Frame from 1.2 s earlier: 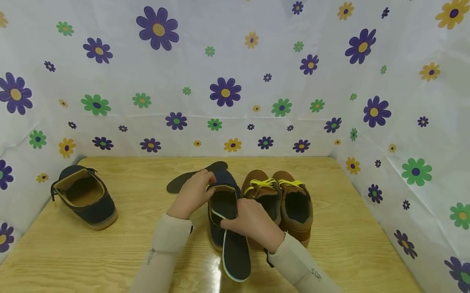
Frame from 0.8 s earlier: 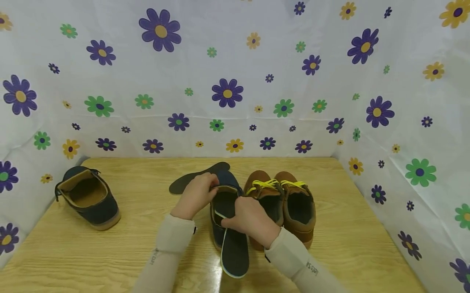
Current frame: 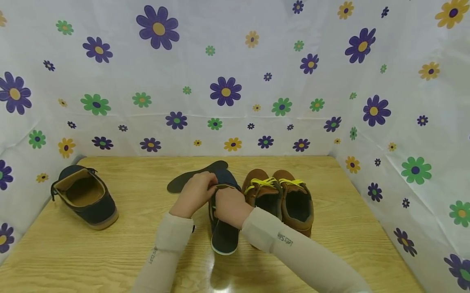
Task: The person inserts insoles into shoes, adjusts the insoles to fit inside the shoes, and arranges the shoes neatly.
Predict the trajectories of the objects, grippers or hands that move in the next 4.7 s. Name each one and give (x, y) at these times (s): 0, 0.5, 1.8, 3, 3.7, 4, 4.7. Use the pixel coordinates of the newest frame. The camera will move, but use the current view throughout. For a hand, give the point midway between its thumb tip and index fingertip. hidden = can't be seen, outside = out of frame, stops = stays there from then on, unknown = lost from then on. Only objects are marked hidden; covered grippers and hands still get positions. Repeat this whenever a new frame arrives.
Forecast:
black insole: (225, 228) (225, 228) (224, 210) (224, 207) (222, 207) (222, 208) (225, 203)
right hand: (214, 207) (213, 211) (213, 214) (215, 218) (213, 217) (217, 220) (214, 215)

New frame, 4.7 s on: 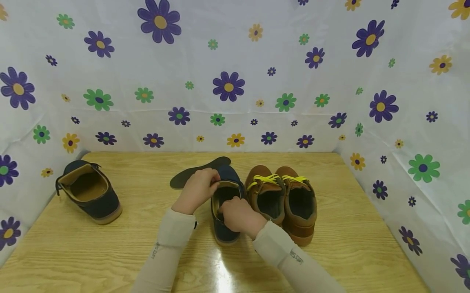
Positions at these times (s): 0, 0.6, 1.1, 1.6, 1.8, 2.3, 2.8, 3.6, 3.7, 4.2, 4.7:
navy blue shoe: (90, 191) (90, 191) (90, 191) (90, 191) (90, 191) (90, 191) (90, 191) (90, 193) (90, 193) (106, 201) (130, 217)
left hand: (214, 181) (214, 181) (209, 187) (210, 186) (210, 184) (184, 192) (82, 182) (79, 197) (79, 197) (90, 206) (111, 216)
right hand: (217, 212) (214, 211) (214, 223) stops

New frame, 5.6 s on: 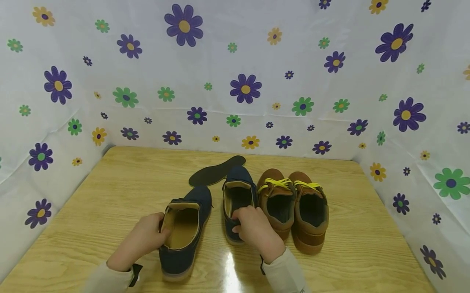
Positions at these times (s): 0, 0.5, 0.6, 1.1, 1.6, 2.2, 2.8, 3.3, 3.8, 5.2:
black insole: (217, 172) (217, 172) (217, 172) (217, 172) (217, 172) (217, 172) (217, 172) (217, 160) (216, 156) (212, 142)
navy blue shoe: (184, 230) (199, 222) (199, 221) (200, 209) (199, 205) (192, 196) stops
left hand: (166, 224) (178, 218) (178, 217) (179, 209) (181, 203) (180, 193) (185, 167) (193, 166) (193, 162) (185, 148)
right hand: (225, 220) (225, 221) (224, 221) (195, 233) (194, 224) stops

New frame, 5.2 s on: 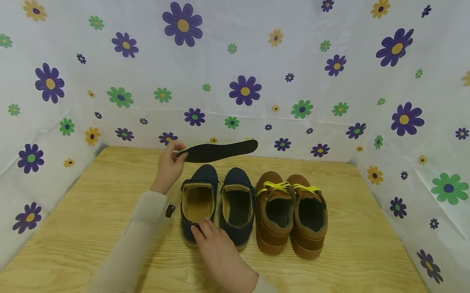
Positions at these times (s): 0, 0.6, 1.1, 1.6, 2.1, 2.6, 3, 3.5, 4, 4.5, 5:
black insole: (217, 151) (222, 153) (236, 159) (243, 182) (242, 182) (244, 189) (240, 191) (235, 196) (233, 237) (204, 228) (197, 224)
left hand: (182, 151) (180, 157) (185, 160) (191, 160) (193, 160) (217, 180) (221, 185) (217, 185) (187, 182) stops
right hand: (192, 231) (191, 235) (220, 198) (260, 179) (256, 187) (259, 189) (242, 186) (237, 200) (223, 220) (196, 215) (186, 208)

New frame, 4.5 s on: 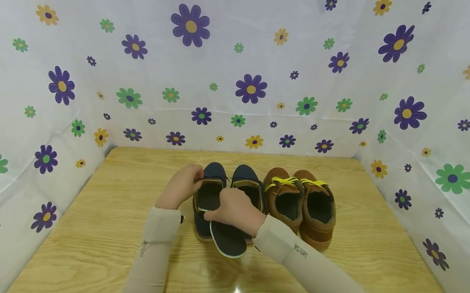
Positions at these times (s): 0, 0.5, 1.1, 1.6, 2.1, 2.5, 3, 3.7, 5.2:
black insole: (219, 221) (210, 218) (210, 203) (210, 206) (207, 205) (208, 201) stops
right hand: (209, 210) (197, 204) (201, 220) (203, 222) (201, 210) (200, 210) (202, 220) (200, 206) (200, 210)

